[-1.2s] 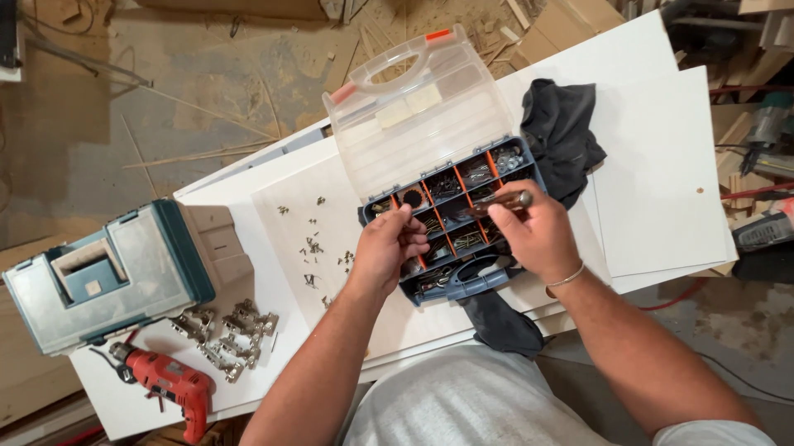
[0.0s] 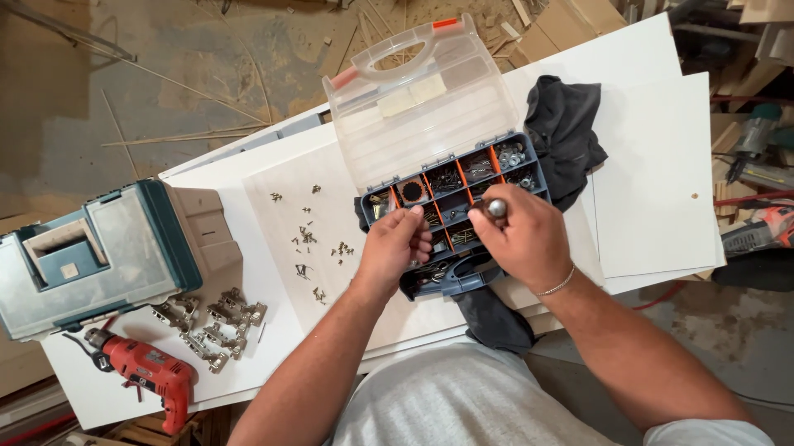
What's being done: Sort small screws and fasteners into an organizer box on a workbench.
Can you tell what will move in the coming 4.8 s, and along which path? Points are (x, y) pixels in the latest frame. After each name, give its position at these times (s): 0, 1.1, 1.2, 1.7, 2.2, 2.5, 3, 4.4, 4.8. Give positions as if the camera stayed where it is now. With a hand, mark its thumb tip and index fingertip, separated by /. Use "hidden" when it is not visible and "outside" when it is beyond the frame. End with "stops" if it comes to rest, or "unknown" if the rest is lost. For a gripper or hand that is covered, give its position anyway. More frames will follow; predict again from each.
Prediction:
copper-coloured screwdriver: (489, 207) (521, 203) (520, 200) (507, 193) (506, 204) (517, 202) (514, 201) (507, 197) (512, 211)
left hand: (419, 208)/(427, 228) (429, 206)/(435, 240) (418, 209)/(428, 235) (411, 210)/(425, 218) (431, 202)/(447, 222) (411, 206)/(426, 228) (419, 207)/(432, 217) (408, 208)/(423, 219) (436, 218)/(451, 242)
right hand: (474, 208)/(486, 199) (547, 191)/(541, 190) (527, 198)/(529, 192) (504, 189)/(506, 186) (522, 196)/(515, 194) (513, 204)/(520, 192) (510, 198)/(512, 196) (515, 193)/(517, 188) (536, 201)/(529, 198)

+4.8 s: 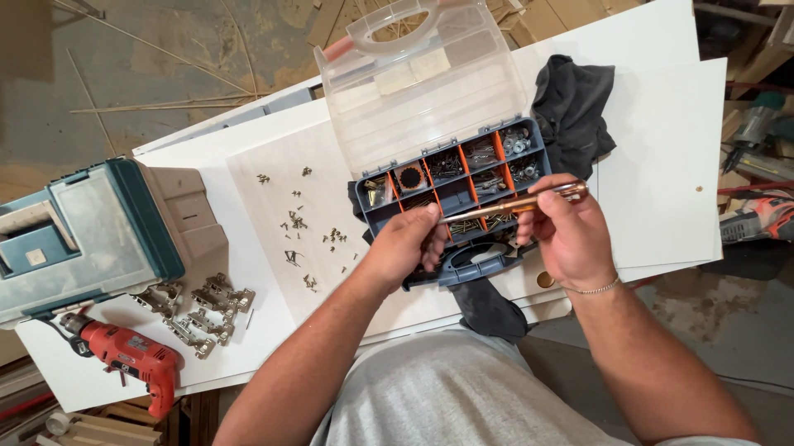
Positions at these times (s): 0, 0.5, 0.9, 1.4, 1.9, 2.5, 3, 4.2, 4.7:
copper-coloured screwdriver: (514, 204) (496, 212) (517, 226) (506, 211) (504, 210) (523, 218) (488, 204) (489, 207) (515, 235)
handful of small screws: hidden hidden hidden hidden hidden hidden hidden (354, 232) (359, 273)
left hand: (434, 208)/(448, 234) (413, 201)/(427, 220) (434, 207)/(445, 231) (417, 202)/(429, 222) (421, 198)/(431, 213) (429, 198)/(435, 235) (408, 197)/(422, 215) (347, 195)/(364, 214) (399, 234)/(418, 248)
right hand: (541, 194)/(533, 191) (482, 220)/(492, 203) (526, 229)/(526, 215) (499, 216)/(511, 202) (500, 211)/(504, 198) (532, 221)/(543, 205) (481, 210)/(493, 198) (479, 211)/(491, 196) (534, 236)/(532, 225)

